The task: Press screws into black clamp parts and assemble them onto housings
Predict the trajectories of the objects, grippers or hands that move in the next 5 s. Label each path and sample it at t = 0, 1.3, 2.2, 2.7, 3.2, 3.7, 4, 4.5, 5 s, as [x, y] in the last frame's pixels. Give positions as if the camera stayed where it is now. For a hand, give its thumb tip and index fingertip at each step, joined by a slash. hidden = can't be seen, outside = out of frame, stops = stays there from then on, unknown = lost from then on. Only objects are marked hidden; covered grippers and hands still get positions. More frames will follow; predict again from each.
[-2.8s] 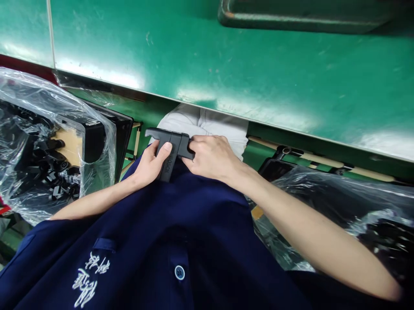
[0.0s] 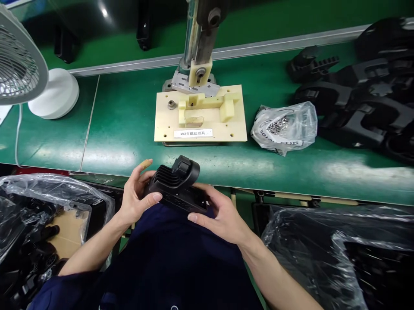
black housing with clamp attached: [178, 187] [349, 69] hidden hidden outside stops
black rectangular housing: [144, 28] [144, 28] [144, 28] [154, 20] [110, 109] [185, 183] [196, 198] [192, 185] [189, 188]
left hand: [162, 192]/[151, 159] [122, 155]/[116, 146] [134, 97]/[131, 93] [163, 23]/[160, 24] [123, 134]/[111, 122] [153, 197]/[139, 172] [167, 178]/[158, 143] [175, 167]/[174, 155] [171, 166]/[165, 151]
right hand: [188, 210]/[186, 182] outside/[389, 82] outside unknown

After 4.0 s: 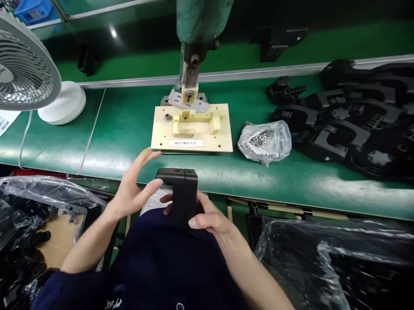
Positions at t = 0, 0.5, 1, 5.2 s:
black rectangular housing: [182, 195] [180, 186] [179, 188] [125, 145]
left hand: [160, 179]/[155, 148] [169, 170]/[169, 161] [165, 169]/[161, 157] unknown
right hand: [190, 221]/[170, 189] [189, 200]/[181, 181] [184, 198]/[179, 181] [314, 244]/[290, 234]

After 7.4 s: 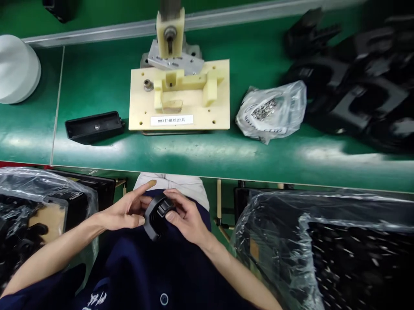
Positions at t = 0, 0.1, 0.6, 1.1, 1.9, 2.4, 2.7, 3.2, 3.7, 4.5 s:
black curved clamp part: [154, 216] [158, 218] [192, 85] [181, 89] stops
black knob with threaded bolt: [164, 208] [171, 210] [182, 91] [170, 96] stops
left hand: [146, 221]/[160, 181] [150, 221]/[160, 177] [160, 197]/[162, 169] [169, 209]/[175, 194] [174, 196]/[179, 187] [181, 178]/[186, 166] [184, 187]/[189, 164] [176, 185]/[185, 180] [172, 187]/[184, 177] [164, 180]/[163, 157]
right hand: [165, 213]/[163, 193] [171, 216]/[166, 198] [177, 102]/[188, 71] [221, 95]/[220, 92] [307, 105]/[296, 105] [278, 142]/[265, 135] [211, 180]/[202, 179] [181, 181]/[183, 190] [180, 185]/[183, 194] [173, 175]/[169, 183]

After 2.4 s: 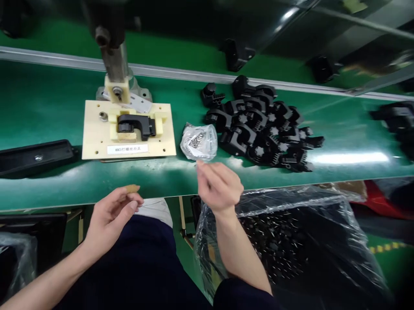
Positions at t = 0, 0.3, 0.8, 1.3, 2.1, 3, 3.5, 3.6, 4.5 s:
small silver screw: hidden hidden hidden hidden [122, 204] [118, 200] [133, 127] [129, 112] [124, 99]
left hand: [137, 200]/[140, 188] [138, 210]/[140, 189] [131, 208]/[137, 203] [129, 210]/[138, 200] [119, 205]/[117, 184] [118, 197]/[110, 172] [100, 154]/[91, 130] [101, 123]/[91, 98] [125, 96]/[108, 59]
right hand: [200, 164]/[192, 160] [161, 198]/[153, 198] [136, 203]/[139, 211] [137, 207]/[139, 215] [128, 199]/[125, 207] [123, 201]/[120, 203] [136, 133]/[131, 137] [130, 114]/[127, 118] [123, 102]/[121, 101]

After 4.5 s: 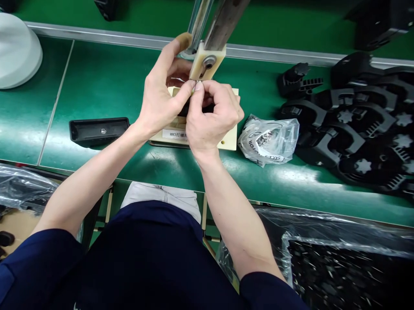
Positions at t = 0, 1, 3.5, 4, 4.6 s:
black rectangular housing: [100, 132] [100, 132] [100, 132] [96, 134] [86, 164]
black curved clamp part: [186, 107] [186, 107] [186, 107] [191, 102] [199, 194]
black knob with threaded bolt: [186, 110] [186, 110] [186, 110] [188, 103] [209, 172]
left hand: [202, 78]/[194, 31] [204, 77]/[200, 27] [65, 132]/[42, 102] [95, 146]/[77, 117] [71, 142]/[92, 128]
right hand: [197, 86]/[189, 85] [199, 79]/[200, 92] unknown

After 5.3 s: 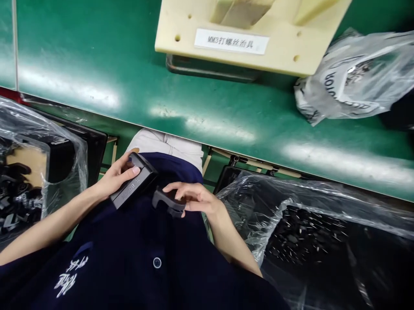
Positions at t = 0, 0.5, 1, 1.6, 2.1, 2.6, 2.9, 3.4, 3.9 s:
black rectangular housing: [134, 181] [135, 180] [135, 175] [139, 182] [141, 185] [135, 187] [135, 183] [133, 172] [138, 177]
black curved clamp part: [168, 203] [171, 186] [176, 188] [160, 180] [158, 182] [152, 180] [151, 175] [144, 187] [158, 172]
left hand: [142, 166]/[141, 152] [141, 169]/[142, 173] [147, 169]/[147, 174] [154, 173]/[148, 173] [152, 170]/[149, 178] [145, 167]/[140, 187] [143, 163]/[143, 181] [141, 159]/[138, 170] [142, 166]/[143, 171]
right hand: [188, 207]/[178, 198] [162, 196]/[168, 172] [167, 194]/[174, 198] [157, 184]/[161, 183] [160, 190]/[161, 191] [165, 190]/[162, 194] [165, 180]/[164, 186] [150, 194]/[154, 196] [146, 178]/[156, 177]

